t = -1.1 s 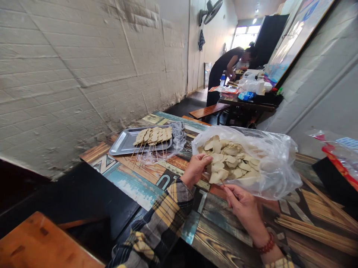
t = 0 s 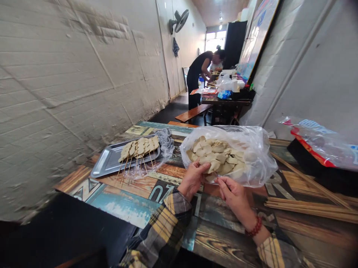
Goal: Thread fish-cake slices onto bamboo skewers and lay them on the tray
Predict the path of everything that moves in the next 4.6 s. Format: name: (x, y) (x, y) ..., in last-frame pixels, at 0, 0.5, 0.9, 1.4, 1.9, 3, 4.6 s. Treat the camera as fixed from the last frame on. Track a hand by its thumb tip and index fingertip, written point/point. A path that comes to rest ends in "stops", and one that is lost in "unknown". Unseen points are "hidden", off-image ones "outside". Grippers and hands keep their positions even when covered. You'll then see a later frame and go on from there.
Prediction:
bamboo skewer with fish-cake slices: (211, 167) (208, 165) (207, 165) (208, 165) (209, 165) (204, 167) (207, 168)
left hand: (212, 165)/(211, 163) (208, 162)/(205, 159) (206, 162)/(203, 158) (208, 163)/(204, 157) (208, 164)/(205, 157) (196, 156)/(196, 155) (203, 161)/(203, 158)
right hand: (218, 180)/(215, 186) (212, 178)/(209, 183) (211, 178)/(207, 182) (211, 177)/(208, 183) (211, 178)/(208, 183) (210, 183)/(208, 188) unknown

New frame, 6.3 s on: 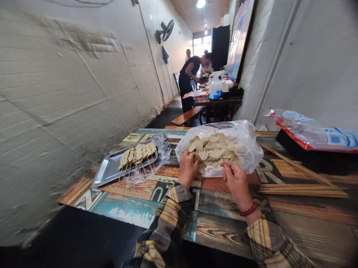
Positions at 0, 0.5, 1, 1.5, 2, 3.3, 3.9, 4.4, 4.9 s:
left hand: (198, 161)/(197, 157) (195, 156)/(191, 156) (192, 155)/(191, 154) (192, 156)/(192, 154) (197, 157)/(195, 153) stops

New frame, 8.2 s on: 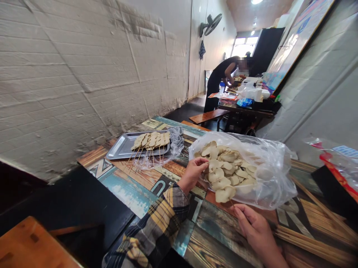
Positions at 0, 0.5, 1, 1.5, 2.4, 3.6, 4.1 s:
bamboo skewer with fish-cake slices: (222, 185) (221, 185) (221, 184) (220, 183) (216, 180) (225, 169) (227, 167)
pale fish-cake slice: (213, 166) (214, 166) (212, 165) (212, 165) (210, 163) (220, 153) (222, 152)
left hand: (211, 165)/(210, 164) (212, 166)/(211, 165) (209, 160)/(210, 160) (211, 163)/(210, 164) (209, 162)/(208, 164) (213, 162)/(217, 169) (222, 171)/(216, 161)

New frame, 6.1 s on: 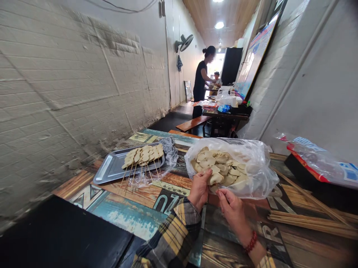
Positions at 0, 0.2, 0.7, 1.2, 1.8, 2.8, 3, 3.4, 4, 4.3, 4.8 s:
bamboo skewer with fish-cake slices: (214, 174) (215, 174) (213, 177) (210, 179) (212, 179) (251, 208) (273, 227) (292, 239) (318, 262) outside outside
pale fish-cake slice: hidden hidden hidden hidden hidden (246, 182) (263, 202) (281, 206) (304, 224) (330, 241) outside
left hand: (214, 170)/(214, 171) (215, 171)/(215, 173) (205, 164)/(207, 164) (204, 164)/(204, 163) (207, 166)/(206, 167) (240, 183)/(237, 182) (262, 194)/(257, 193) (288, 206)/(277, 208) (313, 223)/(300, 227) (348, 245)/(326, 245) outside
right hand: (219, 191)/(216, 196) (219, 191)/(216, 196) (219, 193)/(216, 198) (217, 195)/(214, 199) (218, 194)/(215, 199) (265, 246)/(257, 248) outside/(275, 267) outside outside outside outside

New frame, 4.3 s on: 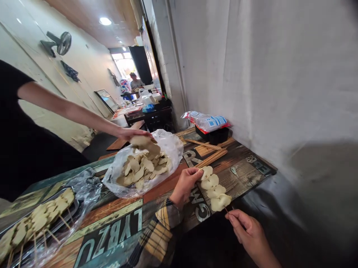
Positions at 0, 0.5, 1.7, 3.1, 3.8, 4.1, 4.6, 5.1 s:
bamboo skewer with fish-cake slices: (215, 191) (237, 200) (156, 194) (138, 188) (133, 179) (134, 180) (135, 184) (145, 176)
pale fish-cake slice: (206, 173) (228, 180) (145, 183) (129, 178) (126, 169) (127, 167) hidden hidden
left hand: (205, 171)/(203, 178) (229, 178)/(225, 185) (140, 192)/(145, 189) (116, 184)/(123, 181) (134, 198)/(137, 201) (144, 202)/(146, 202) (129, 183)/(132, 181) (140, 175)/(142, 175)
right hand: (229, 216)/(225, 221) (251, 231)/(245, 237) (172, 207)/(173, 210) (156, 199)/(158, 199) (138, 197)/(144, 200) (138, 198)/(142, 199) (143, 195)/(144, 199) (147, 188)/(149, 195)

